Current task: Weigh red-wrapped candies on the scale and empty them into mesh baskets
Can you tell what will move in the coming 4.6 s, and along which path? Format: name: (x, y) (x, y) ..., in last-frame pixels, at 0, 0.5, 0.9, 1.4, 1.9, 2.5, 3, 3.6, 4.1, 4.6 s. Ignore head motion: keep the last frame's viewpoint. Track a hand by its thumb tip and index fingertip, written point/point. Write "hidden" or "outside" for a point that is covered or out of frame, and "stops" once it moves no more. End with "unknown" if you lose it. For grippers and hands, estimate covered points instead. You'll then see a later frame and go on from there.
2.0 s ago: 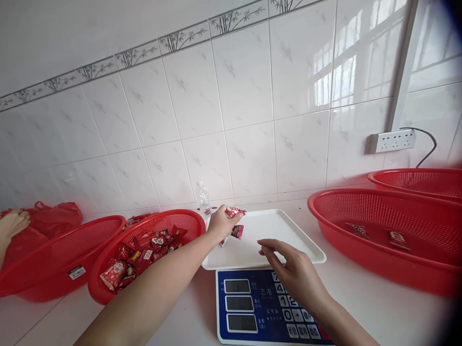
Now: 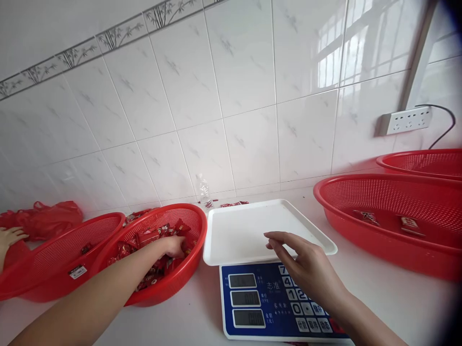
bunch of red-wrapped candies: hidden (185, 217) (201, 221) (225, 226) stops
small orange-red candy: hidden hidden hidden hidden hidden hidden (170, 233) (253, 218) stops
left hand: (185, 259)/(185, 251) (193, 209)/(192, 207) unknown

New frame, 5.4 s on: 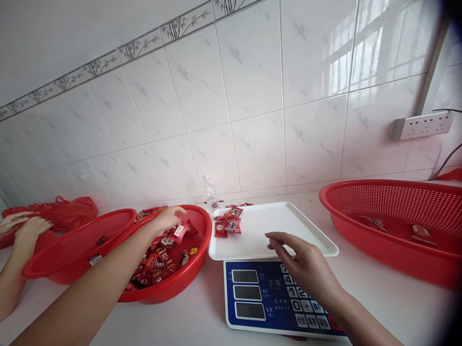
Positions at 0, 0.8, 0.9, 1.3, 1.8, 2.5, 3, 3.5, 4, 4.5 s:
small orange-red candy: (255, 217) (255, 217) (255, 217) (255, 217) (255, 217) (255, 217) (255, 217) (255, 217) (250, 216) (206, 207)
red candy with white label: (180, 231) (233, 237) (243, 239) stops
left hand: (182, 224)/(186, 214) (245, 219)/(240, 210) (241, 214)/(241, 210) (241, 215)/(240, 210) (252, 206)/(250, 204) (201, 227)/(204, 220) (225, 256)/(228, 243) (223, 254)/(221, 238) stops
right hand: (274, 241)/(265, 239) (275, 239)/(266, 238) (275, 239)/(266, 238) (275, 239)/(265, 237) (285, 231)/(278, 225) (267, 246)/(266, 251) (264, 246)/(262, 246) (251, 244)/(247, 240) (246, 218)/(248, 214) (217, 201)/(210, 193)

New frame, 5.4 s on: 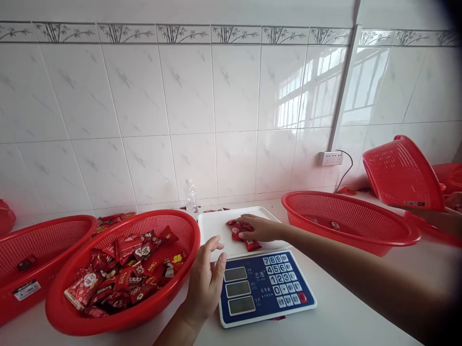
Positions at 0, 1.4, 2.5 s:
bunch of red-wrapped candies: (243, 234) (237, 228) (241, 224)
right hand: (239, 235)/(233, 223) (232, 236)/(223, 224) (250, 211)/(247, 215)

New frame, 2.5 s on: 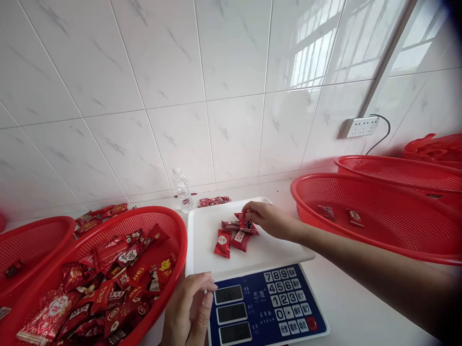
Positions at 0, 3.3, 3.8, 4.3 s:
bunch of red-wrapped candies: (235, 234) (42, 212) outside outside
left hand: (206, 295)/(210, 274) (59, 213)/(58, 206) (139, 266)/(146, 246) (161, 262)/(168, 259)

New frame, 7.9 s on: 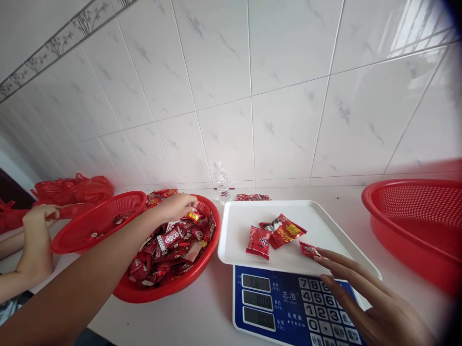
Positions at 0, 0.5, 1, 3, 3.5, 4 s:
small red and gold candy: (193, 216) (246, 231) stops
left hand: (193, 208)/(193, 211) (194, 222)/(191, 218) (175, 220)/(180, 218) (209, 201)/(209, 199) (208, 211)/(205, 207) (179, 219)/(183, 216)

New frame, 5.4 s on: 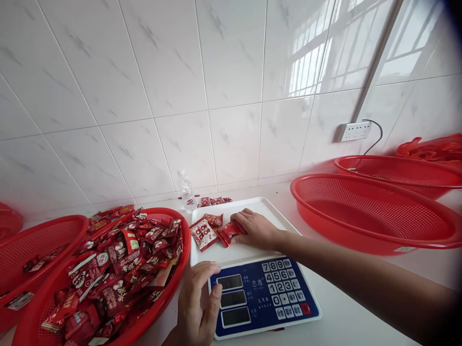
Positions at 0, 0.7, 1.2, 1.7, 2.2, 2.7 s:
red candy with black-white logo: (229, 233) (276, 181) hidden hidden hidden hidden
small red and gold candy: (218, 234) (218, 234) (218, 234) (212, 221) hidden hidden
red patterned candy packet: (214, 220) (214, 220) (214, 220) (215, 220) (318, 189) hidden
left hand: (213, 288)/(216, 268) (212, 278)/(214, 264) (213, 279)/(217, 265) (212, 277)/(216, 264) (216, 279)/(220, 267) (213, 277)/(218, 267)
right hand: (230, 242)/(231, 224) (280, 180)/(287, 183) (263, 210)/(258, 195) (222, 226)/(214, 224) (314, 192)/(314, 191) (200, 252)/(192, 230)

